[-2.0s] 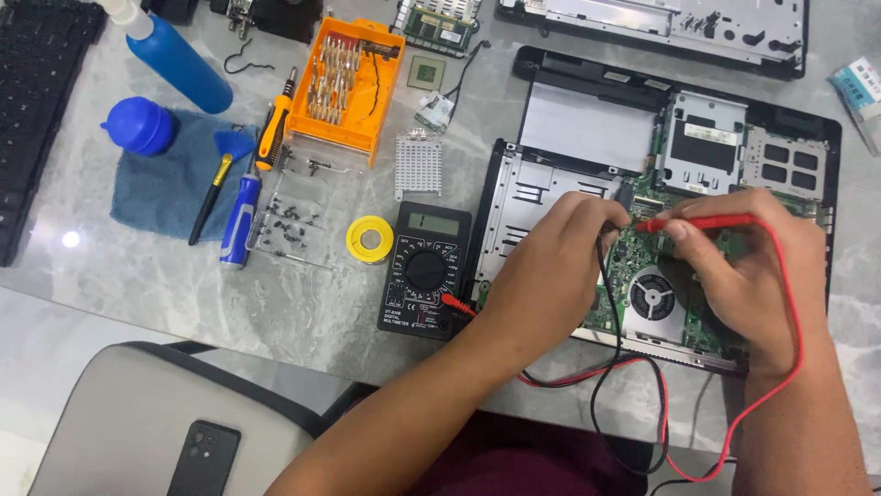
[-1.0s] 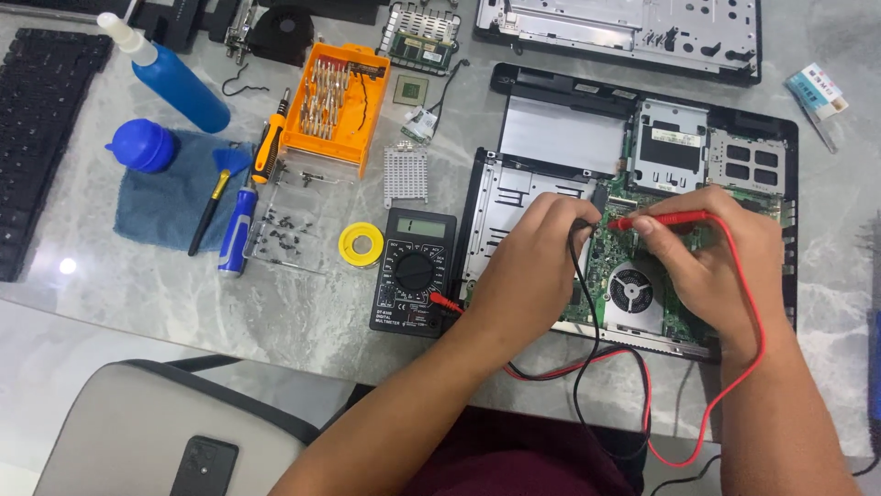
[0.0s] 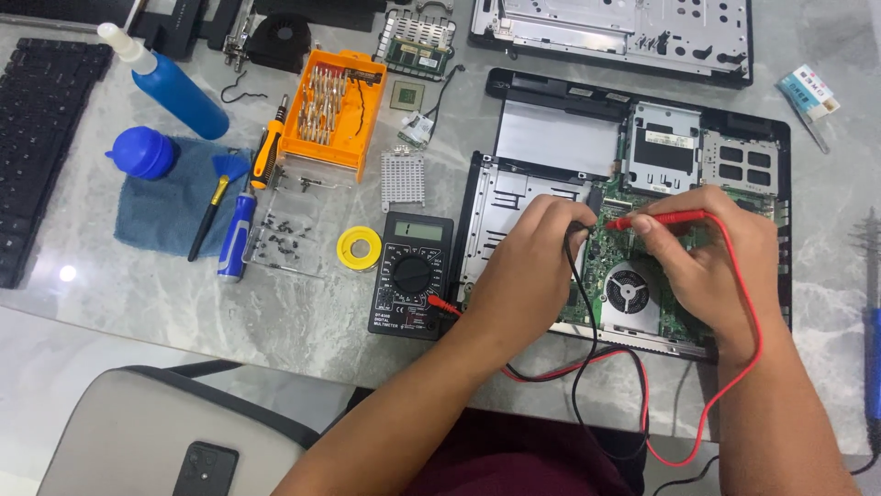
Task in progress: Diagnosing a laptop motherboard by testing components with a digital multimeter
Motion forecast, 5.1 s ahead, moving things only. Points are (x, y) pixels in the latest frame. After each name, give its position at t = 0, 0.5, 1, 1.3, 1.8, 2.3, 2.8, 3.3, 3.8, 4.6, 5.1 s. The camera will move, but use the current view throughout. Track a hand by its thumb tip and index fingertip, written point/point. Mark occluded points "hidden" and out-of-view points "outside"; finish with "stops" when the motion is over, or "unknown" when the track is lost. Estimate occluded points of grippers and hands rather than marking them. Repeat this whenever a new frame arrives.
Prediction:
red multimeter probe: (654, 219) (656, 217) (655, 218) (679, 201) (722, 199) (691, 216) (681, 216) (685, 238) (681, 227) stops
black multimeter probe: (577, 226) (576, 225) (576, 226) (582, 226) (598, 242) stops
left hand: (577, 233)/(591, 225) (576, 230)/(589, 223) (577, 233)/(589, 221) (582, 232)/(594, 222) (604, 248)/(616, 235) (610, 250)/(621, 241) (607, 245)/(617, 237) stops
right hand: (638, 216)/(649, 217) (639, 213)/(648, 219) (640, 220)/(646, 220) (665, 194)/(675, 203) (716, 192)/(724, 199) (677, 212)/(693, 206) (667, 212)/(682, 207) (664, 244)/(668, 236) (662, 232)/(674, 220) stops

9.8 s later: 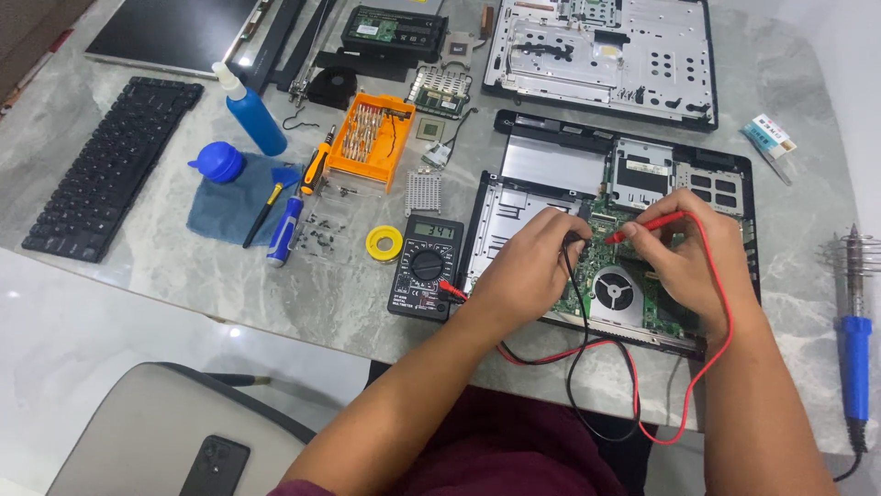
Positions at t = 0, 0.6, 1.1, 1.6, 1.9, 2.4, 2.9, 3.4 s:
red multimeter probe: (643, 226) (642, 226) (642, 230) (645, 231) (644, 230) (643, 232) (646, 231) (675, 223)
black multimeter probe: (571, 237) (572, 236) (571, 239) (573, 242) (572, 242) (571, 242) (573, 242) (591, 225)
right hand: (625, 226)/(641, 229) (626, 229)/(642, 232) (628, 237)/(636, 226) (630, 238)/(638, 229) (629, 235)/(638, 228) (628, 235)/(637, 231) (628, 236)/(638, 229) (651, 219)/(646, 203)

